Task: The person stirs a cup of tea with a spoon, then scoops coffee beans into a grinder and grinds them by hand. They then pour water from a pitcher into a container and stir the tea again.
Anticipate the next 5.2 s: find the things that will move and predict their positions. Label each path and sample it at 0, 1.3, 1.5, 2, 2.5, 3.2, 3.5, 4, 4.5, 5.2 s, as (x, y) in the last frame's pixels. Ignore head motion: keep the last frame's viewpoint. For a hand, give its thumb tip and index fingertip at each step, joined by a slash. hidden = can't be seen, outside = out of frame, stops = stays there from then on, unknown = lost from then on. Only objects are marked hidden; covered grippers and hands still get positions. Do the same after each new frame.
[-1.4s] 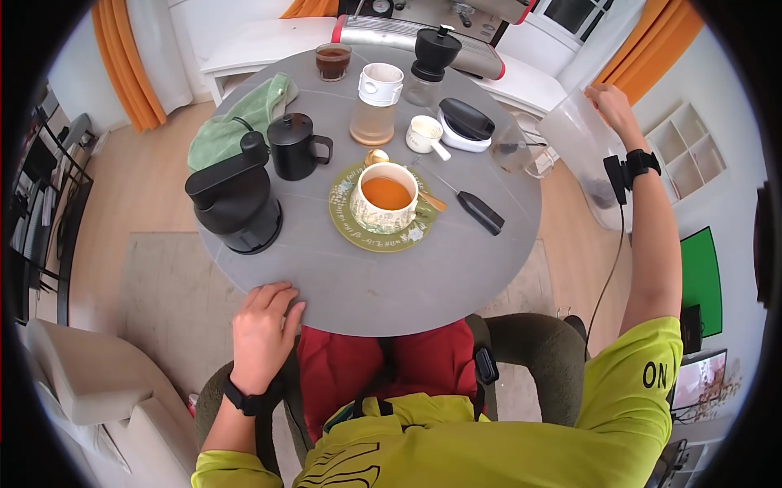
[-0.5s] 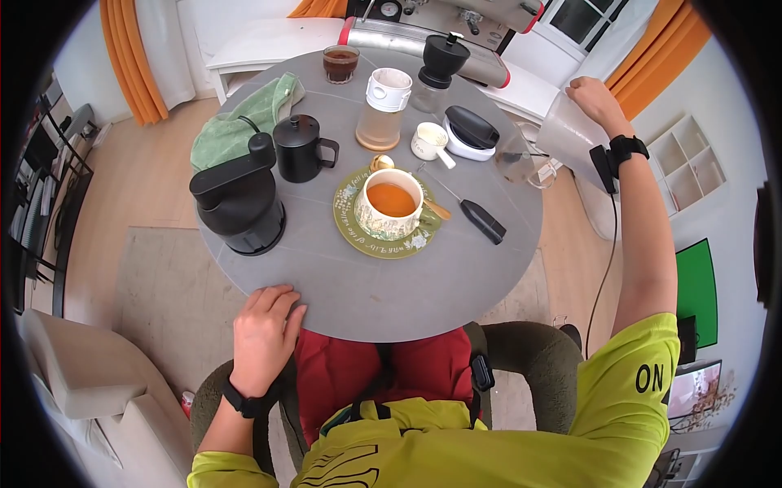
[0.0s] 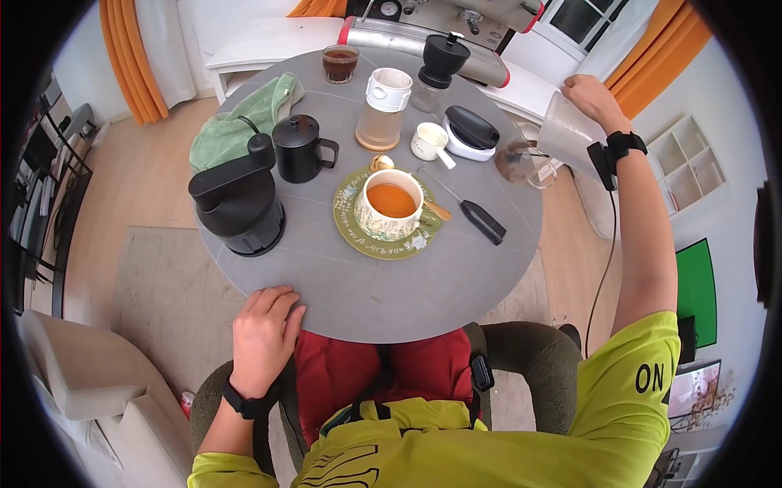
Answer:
translucent plastic pitcher: (572, 132) (480, 12) (407, 5) (321, 58) (313, 72) stops
left hand: (299, 311)/(293, 299) (300, 316)/(293, 303) (300, 316)/(293, 304) (299, 319)/(291, 305) (301, 321)/(292, 307) (301, 318)/(295, 305) (304, 316)/(298, 302) (313, 313)/(307, 298) (339, 249)/(324, 227) (345, 226)/(335, 204)
right hand: (566, 88)/(573, 94) outside outside (367, 27)/(364, 28) (352, 47)/(352, 46) (375, 12)/(373, 11) (501, 49)/(489, 46) (500, 239)/(491, 237) (492, 249)/(483, 249) (495, 253)/(485, 252)

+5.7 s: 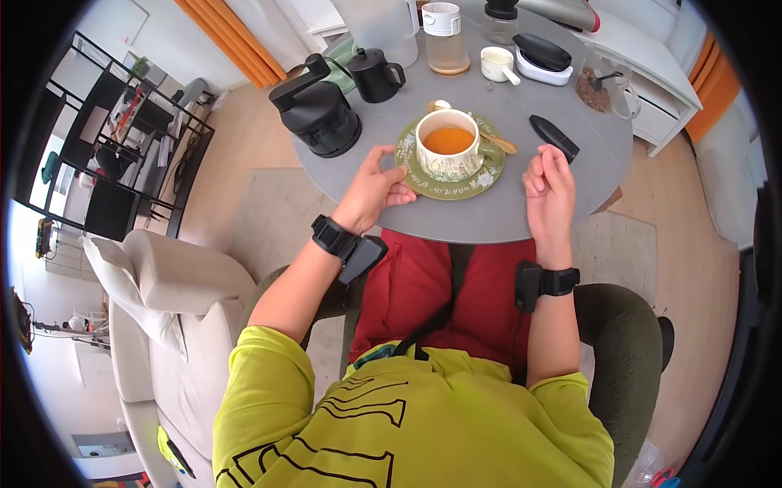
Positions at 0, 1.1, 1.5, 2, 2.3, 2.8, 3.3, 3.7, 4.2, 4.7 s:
floral teacup with green handle: (448, 145) (446, 153) (446, 161) stops
gold spoon: (480, 131) (469, 130) (490, 142) (538, 110) (500, 153) (472, 138) (489, 162) (478, 144) (511, 165) (480, 145)
left hand: (405, 160)/(401, 149) (394, 175)/(394, 157) (390, 176)/(393, 158) (390, 179)/(393, 159) (390, 181)/(392, 159) (391, 182)/(393, 159) (391, 181)/(392, 160) (393, 183)/(395, 161) stops
right hand: (549, 146)/(538, 143) (538, 131)/(530, 133) (505, 155)/(505, 149) (551, 104)/(547, 105) (511, 118)/(507, 118) (461, 111)/(456, 111) (476, 131)/(472, 130) (460, 136)/(454, 131) (501, 144)/(496, 141) (465, 144)/(457, 139)

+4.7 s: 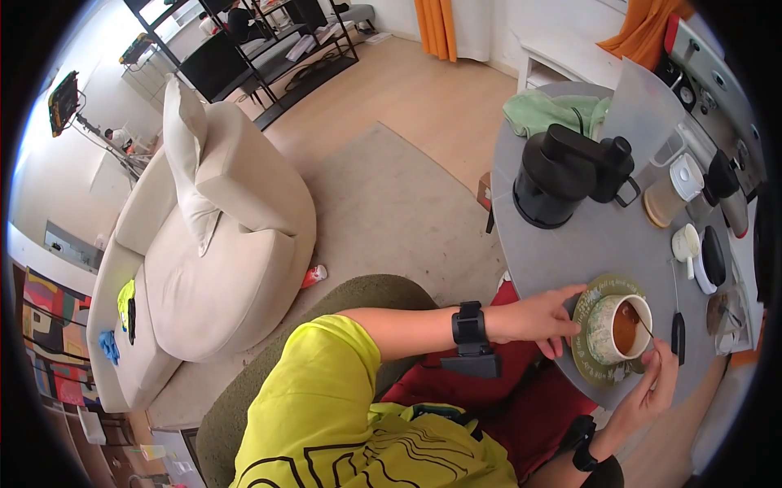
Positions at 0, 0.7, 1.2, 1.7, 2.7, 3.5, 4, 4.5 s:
gold spoon: (645, 328) (636, 339) (639, 356) (645, 329) (646, 345) (653, 336) (639, 343) (649, 355)
right hand: (657, 354)/(655, 343) (652, 362)/(653, 353) (663, 369)/(661, 365) (655, 354)/(657, 346) (658, 364)/(660, 360) (655, 363)/(661, 356) (644, 364)/(651, 356) (663, 370)/(662, 369)

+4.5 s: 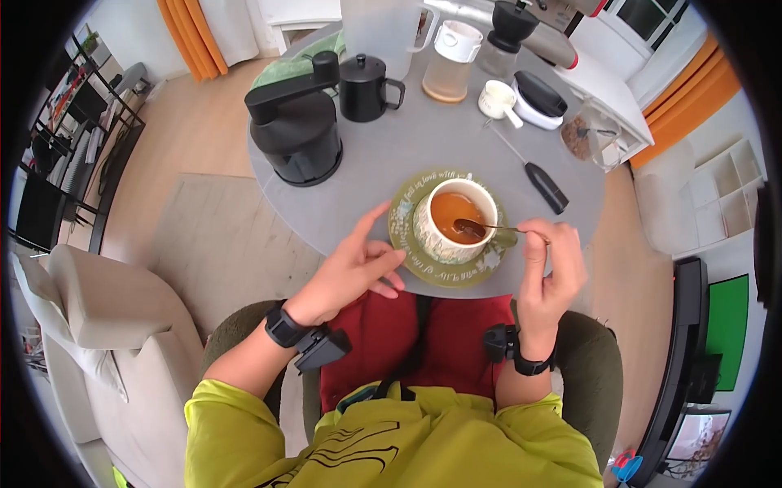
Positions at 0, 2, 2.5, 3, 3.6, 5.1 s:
gold spoon: (496, 227) (466, 217) (488, 240) (486, 210) (469, 216) (501, 232)
right hand: (526, 230)/(524, 230) (491, 240)/(489, 226) (517, 241)/(516, 237) (510, 234)/(507, 222) (494, 241)/(491, 225) (516, 236)/(515, 226)

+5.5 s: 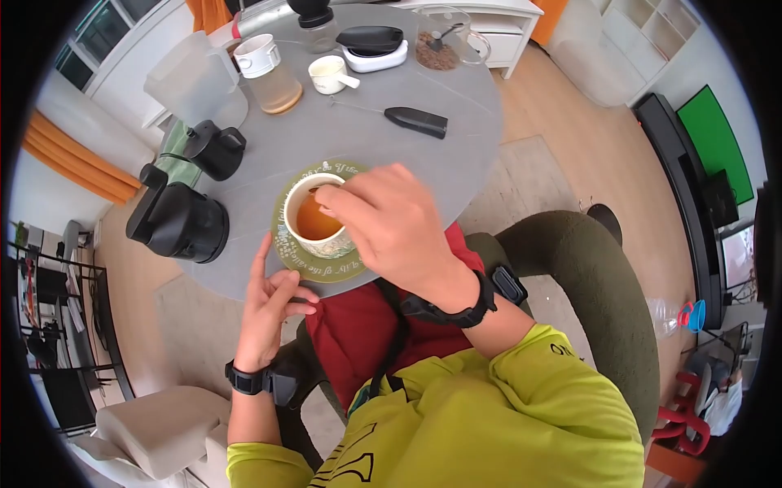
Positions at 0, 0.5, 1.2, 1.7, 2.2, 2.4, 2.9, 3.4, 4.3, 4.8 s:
gold spoon: (318, 192) (323, 205) (332, 225) (335, 188) (318, 194) (326, 184) (321, 204) (345, 213) (341, 215) (354, 192)
right hand: (342, 211)/(325, 196) (331, 241)/(337, 233) (333, 214)/(337, 209) (335, 181)/(337, 176) (321, 192)/(322, 186) (331, 182)/(333, 178) (325, 196)/(327, 194) (351, 187)/(352, 187) (353, 189)/(355, 189) (398, 181)/(385, 178)

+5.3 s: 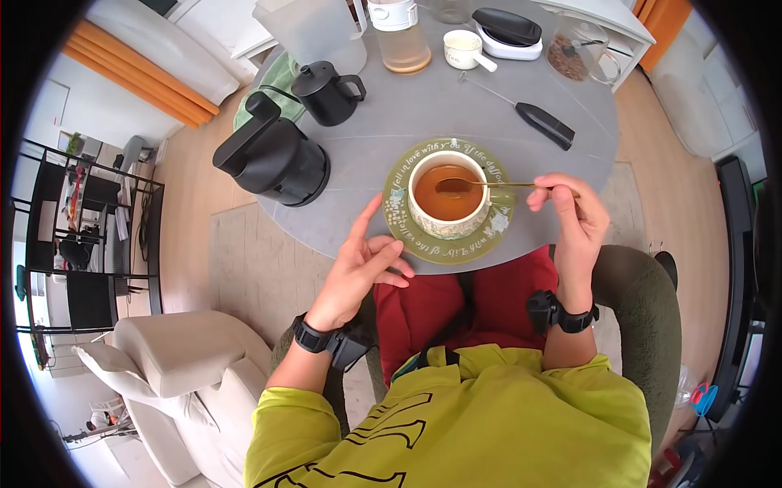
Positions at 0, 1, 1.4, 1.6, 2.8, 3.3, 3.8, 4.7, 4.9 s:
floral teacup with green handle: (448, 195) (448, 195) (448, 195) (448, 195) (448, 195) (448, 195) (447, 182) (446, 199) (462, 175)
gold spoon: (499, 184) (496, 159) (490, 161) (474, 168) stops
right hand: (556, 188)/(540, 180) (532, 172)/(525, 167) (536, 172)/(538, 165) (543, 178)/(544, 174) (491, 197)/(504, 208) (489, 189)/(508, 214) (501, 166)/(515, 197) (539, 172)/(519, 193) (565, 138)/(541, 177)

